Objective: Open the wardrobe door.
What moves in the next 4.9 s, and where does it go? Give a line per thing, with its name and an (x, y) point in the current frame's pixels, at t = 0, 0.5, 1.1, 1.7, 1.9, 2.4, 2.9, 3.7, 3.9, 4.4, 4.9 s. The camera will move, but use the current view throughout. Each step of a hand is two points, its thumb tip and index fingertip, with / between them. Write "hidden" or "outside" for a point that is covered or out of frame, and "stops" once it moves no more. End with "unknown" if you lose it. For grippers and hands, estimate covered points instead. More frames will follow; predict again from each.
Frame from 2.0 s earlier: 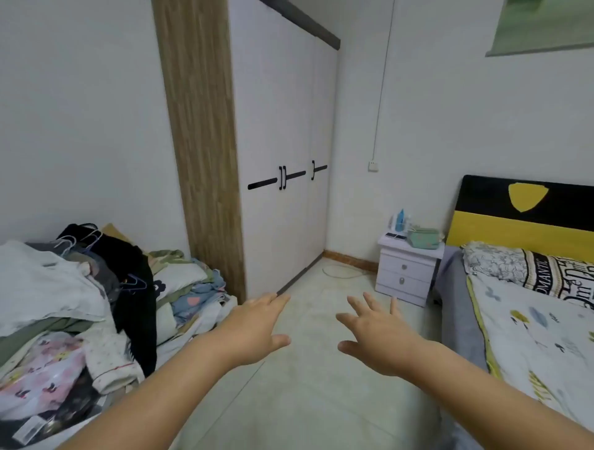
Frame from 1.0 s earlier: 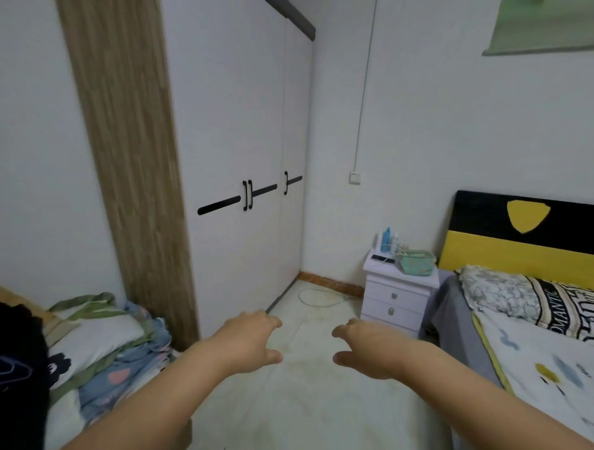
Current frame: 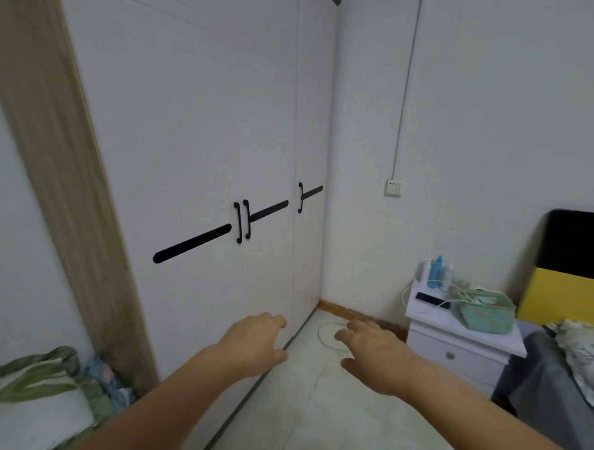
white wardrobe door with black handle: (181, 209) (181, 209) (181, 209) (182, 205) (183, 207) (217, 210) (243, 223) (214, 238) (215, 242) (222, 234) (222, 234)
left hand: (290, 348)/(288, 316) (306, 267)/(298, 255) (260, 221)/(254, 214) (235, 220)/(240, 214) (236, 223)/(241, 214) (257, 234)/(261, 222) (279, 264)/(269, 247) (259, 335)/(223, 292) (260, 343)/(225, 295) (259, 322)/(245, 322) (265, 244)/(259, 245)
right hand: (338, 356)/(334, 331) (343, 270)/(336, 263) (284, 228)/(276, 217) (247, 230)/(235, 215) (247, 232)/(235, 222) (265, 239)/(264, 235) (292, 267)/(278, 260) (275, 336)/(242, 322) (266, 343)/(231, 327) (278, 323)/(262, 334) (282, 241)/(275, 248)

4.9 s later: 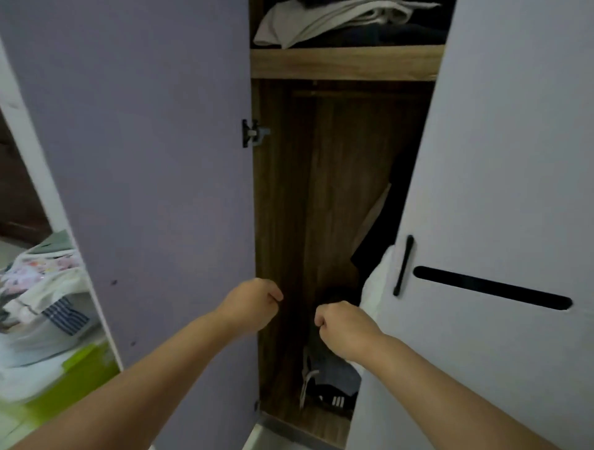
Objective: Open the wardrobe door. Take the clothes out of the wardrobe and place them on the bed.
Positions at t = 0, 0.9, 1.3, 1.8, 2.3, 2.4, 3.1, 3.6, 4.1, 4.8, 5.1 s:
white wardrobe door with black handle: (497, 241) (497, 241) (502, 217) (509, 231) (577, 278) outside outside outside outside stops
left hand: (272, 296)/(282, 293) (393, 246)/(398, 217) (397, 239)/(412, 223) (401, 261)/(424, 251) (470, 339)/(506, 336) (503, 361)/(546, 360) outside outside (529, 372)/(579, 399) (376, 218)/(392, 220) (386, 203)/(400, 198)
right hand: (324, 323)/(316, 323) (404, 267)/(406, 230) (398, 263)/(401, 240) (417, 293)/(423, 265) (478, 365)/(510, 348) (507, 390)/(547, 377) outside outside outside (433, 229)/(422, 225) (437, 189)/(436, 178)

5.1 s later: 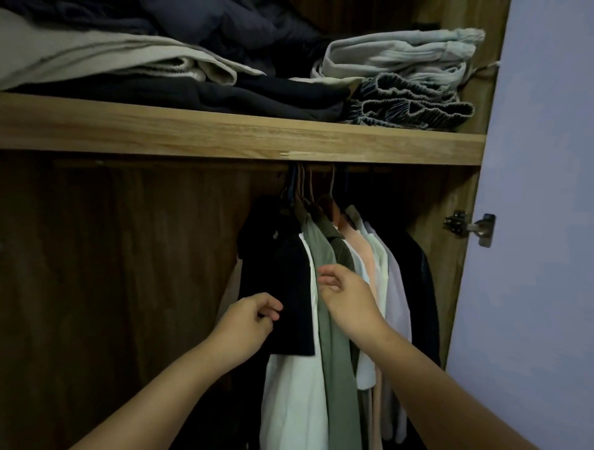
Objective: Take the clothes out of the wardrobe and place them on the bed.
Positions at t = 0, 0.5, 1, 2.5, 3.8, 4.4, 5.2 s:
black T-shirt on a hanger: (277, 297) (275, 311) (258, 307) (411, 449) hidden hidden hidden
left hand: (264, 318)/(285, 310) (268, 275)/(278, 246) (246, 253)/(264, 239) (346, 282)/(345, 287) unknown
right hand: (324, 285)/(315, 269) (303, 253)/(293, 229) (259, 245)/(270, 230) outside/(516, 408) unknown

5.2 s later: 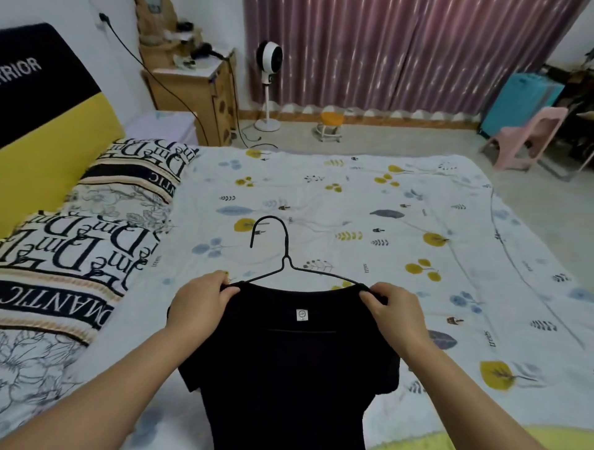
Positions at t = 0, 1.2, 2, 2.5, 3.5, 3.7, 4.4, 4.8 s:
black T-shirt on a hanger: (288, 371) (294, 351) (300, 401) stops
left hand: (236, 277)/(225, 279) (263, 295)/(263, 295) outside unknown
right hand: (362, 289)/(364, 303) (320, 289)/(313, 288) (104, 395)/(105, 370) unknown

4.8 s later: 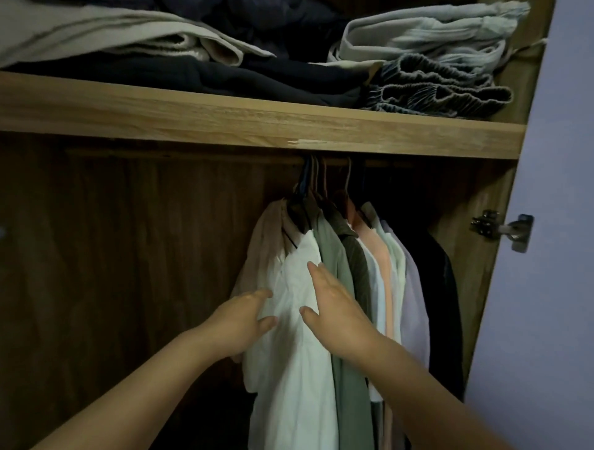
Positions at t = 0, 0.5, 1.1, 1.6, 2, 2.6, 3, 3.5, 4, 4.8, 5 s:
cream white blouse on a hanger: (292, 348) (273, 308) (270, 292) (299, 317) (362, 391) outside hidden hidden hidden hidden hidden
left hand: (280, 313)/(275, 284) (245, 254)/(246, 240) (233, 235)/(238, 226) (246, 220)/(244, 205) (303, 244)/(300, 256) outside/(545, 439) unknown
right hand: (298, 300)/(307, 253) (270, 244)/(277, 230) (267, 231)/(261, 202) (302, 271)/(288, 237) (445, 399)/(393, 328) unknown

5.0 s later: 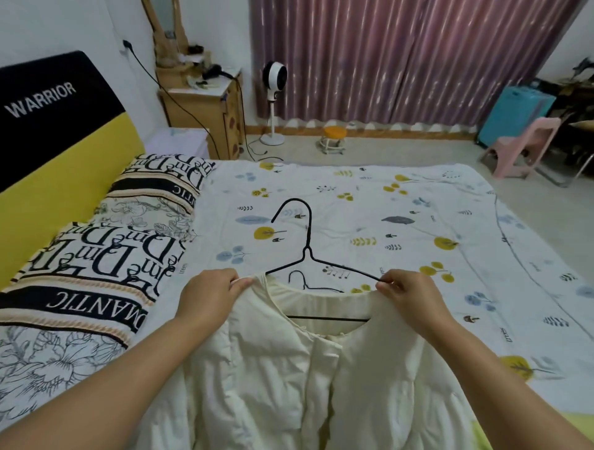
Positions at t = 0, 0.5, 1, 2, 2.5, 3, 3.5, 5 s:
cream white blouse on a hanger: (316, 380) (309, 319) (308, 337) outside outside hidden hidden hidden
left hand: (251, 271)/(232, 288) (265, 261)/(257, 266) (280, 290)/(270, 288) outside/(19, 446) unknown
right hand: (377, 282)/(375, 289) (340, 265)/(339, 268) (331, 298)/(332, 300) (180, 437)/(185, 388) unknown

